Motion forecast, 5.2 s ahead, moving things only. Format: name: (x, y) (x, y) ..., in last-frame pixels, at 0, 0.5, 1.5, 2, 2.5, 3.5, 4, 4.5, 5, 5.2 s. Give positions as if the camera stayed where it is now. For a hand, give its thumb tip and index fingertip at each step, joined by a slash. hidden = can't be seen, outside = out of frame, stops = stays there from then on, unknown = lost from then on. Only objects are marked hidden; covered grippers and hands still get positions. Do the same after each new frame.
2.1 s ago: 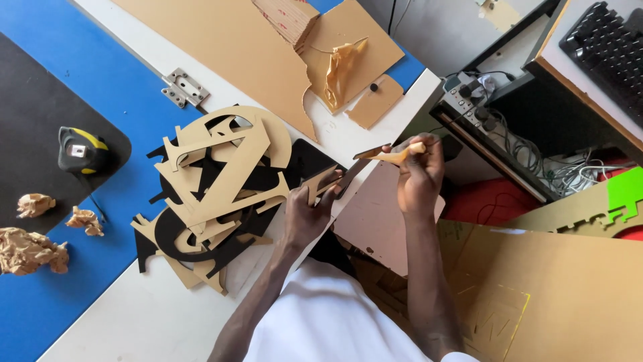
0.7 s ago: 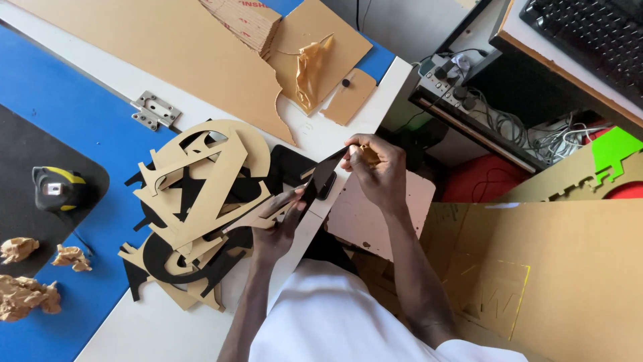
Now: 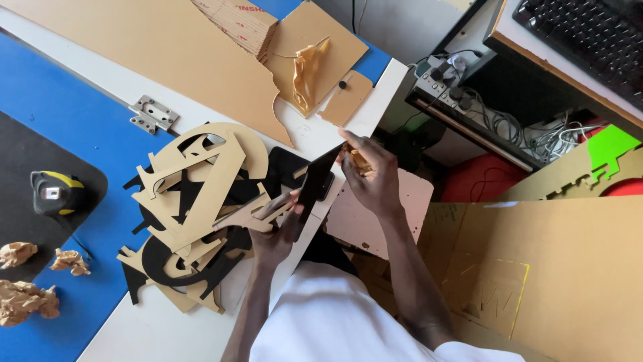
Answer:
black acrylic letter A with tan backing: (309, 188) (306, 191) (313, 184) (307, 187) (305, 191) (271, 212) (250, 166) (252, 162) (261, 163) (253, 162)
peeled strip of tan backing paper: (358, 160) (357, 161) (356, 162) (358, 160) (356, 152) (338, 174) (325, 193) hidden hidden hidden
left hand: (303, 208)/(300, 195) (297, 204)/(296, 188) (305, 208)/(304, 197) (298, 207)/(296, 193) (297, 208)/(293, 196) (220, 204)/(289, 170) (267, 187)/(264, 152) (279, 192)/(270, 152) (288, 192)/(278, 154) (290, 193)/(271, 152)
right hand: (346, 154)/(336, 135) (339, 148)/(329, 139) (343, 149)/(340, 146) (336, 149)/(335, 149) (347, 150)/(348, 153) (317, 177)/(320, 178) (306, 185)/(303, 174) (301, 194)/(298, 188) stops

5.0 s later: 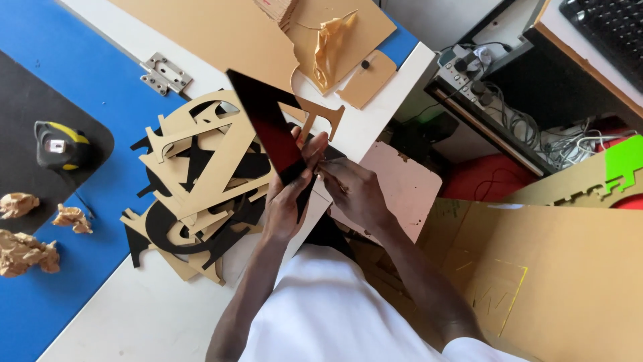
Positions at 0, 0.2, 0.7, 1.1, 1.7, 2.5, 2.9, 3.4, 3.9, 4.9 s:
black acrylic letter A with tan backing: (281, 136) (273, 134) (277, 134) (276, 135) (270, 139) (281, 139) (281, 144) (272, 144) (285, 145) (285, 167)
peeled strip of tan backing paper: hidden hidden hidden hidden (339, 173) (334, 177) (323, 179) (321, 175) (319, 171) (340, 153)
left hand: (307, 170)/(299, 128) (308, 170)/(293, 126) (308, 170)/(296, 128) (299, 166)/(292, 129) (295, 172)/(291, 132) (303, 187)/(303, 150) (309, 189)/(308, 188) (302, 192)/(298, 191) (309, 189)/(310, 190) (310, 186)/(318, 156)
right hand: (322, 171)/(314, 165) (322, 173)/(316, 166) (317, 174)/(316, 167) (315, 175)/(312, 171) (325, 172)/(323, 174) (310, 163)/(306, 158) (303, 161)/(301, 162) (294, 164)/(291, 159) (304, 168)/(306, 164) (348, 135)/(349, 133)

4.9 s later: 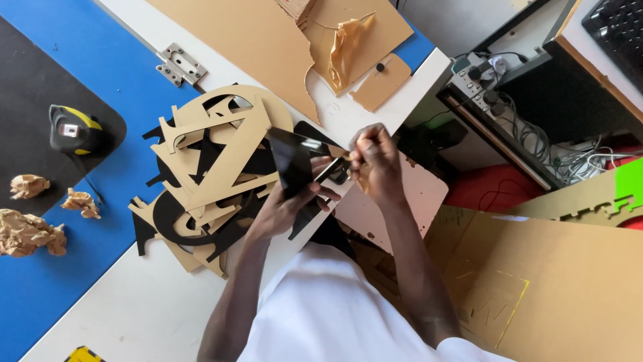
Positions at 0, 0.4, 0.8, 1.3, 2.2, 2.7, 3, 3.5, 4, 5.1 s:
black acrylic letter A with tan backing: (299, 169) (290, 164) (274, 164) (292, 172) (248, 164) (273, 183) (294, 182) (305, 187) (307, 183) (310, 184)
peeled strip of tan backing paper: (354, 158) (393, 165) (386, 155) (372, 151) (357, 167) (360, 160) (353, 172) (353, 178) (356, 174) (353, 186)
left hand: (323, 190)/(332, 160) (323, 170)/(325, 148) (299, 174)/(295, 139) (313, 184)/(314, 155) (272, 173)/(265, 147) (295, 192)/(298, 162) (317, 195)/(302, 148) (327, 194)/(322, 156) (331, 189)/(324, 149) (324, 195)/(317, 160)
right hand: (363, 140)/(364, 139) (413, 133)/(412, 135) (363, 150)/(375, 123) (351, 132)/(354, 135) (364, 144)/(352, 147) (337, 142)/(339, 140) (322, 153)/(319, 142) (328, 160)/(320, 157) (338, 159)/(332, 151) (350, 165)/(350, 167)

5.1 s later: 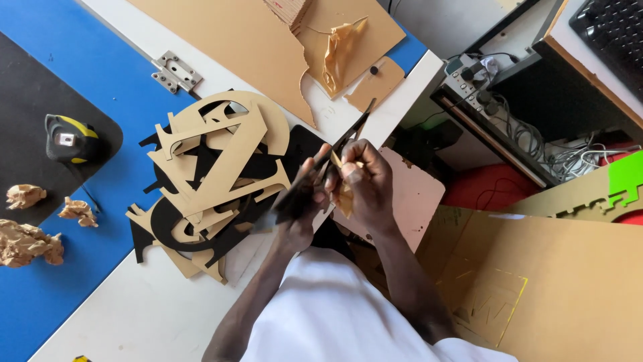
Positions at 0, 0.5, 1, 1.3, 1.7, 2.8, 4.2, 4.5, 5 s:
black acrylic letter A with tan backing: (304, 186) (278, 181) (283, 192) (293, 203) (291, 212) (245, 174) (289, 203) (288, 207) (282, 208)
peeled strip of tan backing paper: (347, 186) (368, 176) (380, 160) (386, 162) (382, 169) (364, 188) (386, 171) (391, 165) (382, 159)
left hand: (319, 196)/(310, 161) (297, 188)/(283, 145) (301, 216)/(293, 148) (309, 246)/(314, 148) (311, 247)/(314, 151) (282, 189)/(256, 135) (320, 230)/(339, 188) (319, 226)/(329, 180) (314, 228)/(327, 177)
right hand: (342, 166)/(343, 167) (366, 160)/(369, 162) (360, 147)/(368, 136) (361, 147)/(363, 141) (362, 151)/(362, 150) (345, 180)/(345, 181) (373, 155)/(357, 154) (369, 147)/(368, 141) (364, 152)/(364, 155)

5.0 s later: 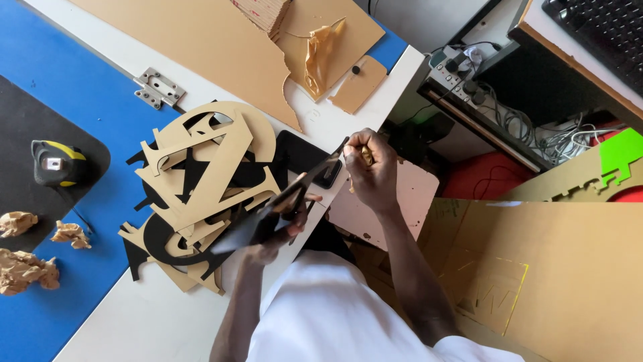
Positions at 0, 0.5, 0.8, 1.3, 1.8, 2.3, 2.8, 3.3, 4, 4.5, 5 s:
black acrylic letter A with tan backing: (271, 213) (221, 194) (219, 177) (212, 171) stops
peeled strip of tan backing paper: (365, 157) (370, 163) (378, 173) (299, 185) hidden hidden hidden (182, 229) hidden hidden hidden
large crumpled brown paper wad: (24, 271) (24, 271) (24, 271) (24, 271) (24, 271) (24, 271) (24, 271) (24, 271) (24, 271) (8, 298) outside
small round crumpled paper wad: (17, 223) (17, 223) (17, 223) (17, 223) (17, 223) (17, 223) (17, 223) (17, 223) (17, 223) (17, 223) (4, 253)
small twisted crumpled paper wad: (71, 234) (71, 234) (71, 234) (71, 234) (71, 234) (71, 234) (71, 234) (71, 234) (71, 234) (37, 264) hidden
left hand: (301, 230)/(311, 179) (248, 204)/(255, 163) (217, 171)/(228, 156) (247, 198)/(246, 156) (265, 164)/(292, 145) (311, 168)/(322, 162) (268, 225)/(236, 193) (173, 243)/(158, 224) (100, 304)/(24, 307) outside outside
right hand: (347, 151)/(347, 154) (373, 146)/(376, 145) (385, 147)/(385, 140) (310, 154)/(300, 162) (299, 198)/(288, 189) (363, 180)/(352, 178) (266, 203)/(263, 204) (190, 232)/(172, 218) (119, 263)/(78, 264) (10, 279)/outside outside

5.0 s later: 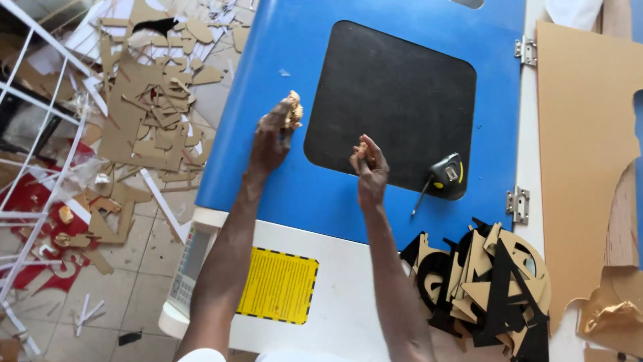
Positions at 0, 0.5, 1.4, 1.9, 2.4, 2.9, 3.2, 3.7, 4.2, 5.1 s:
black acrylic letter A with tan backing: (507, 297) (507, 297) (507, 297) (507, 297) (503, 283) (367, 267) (343, 264) (361, 293) stops
large crumpled brown paper wad: (292, 114) (329, 158) hidden hidden hidden hidden hidden hidden hidden hidden
tan letter N cutout: (480, 282) (480, 282) (480, 282) (480, 282) (480, 282) (480, 282) (480, 282) (431, 278) (371, 291) (371, 291)
black and tan letter I cutout: hidden hidden hidden hidden hidden hidden hidden (492, 324) (492, 324) (416, 294)
left hand: (299, 124)/(295, 102) (324, 161)/(316, 145) (273, 209)/(277, 203) (437, 294)/(431, 271) (466, 301)/(460, 278) (350, 270)/(341, 239) (336, 252)/(334, 231) (334, 269)/(365, 255) (313, 296)/(313, 283) (408, 329)/(404, 297)
right hand: (358, 153)/(364, 135) (353, 171)/(350, 154) (330, 211)/(320, 202) (468, 280)/(489, 264) (546, 320)/(549, 316) (400, 348)/(405, 312) (465, 320)/(481, 308) (433, 316)/(435, 312) (409, 281)/(409, 267) (415, 312)/(418, 304)

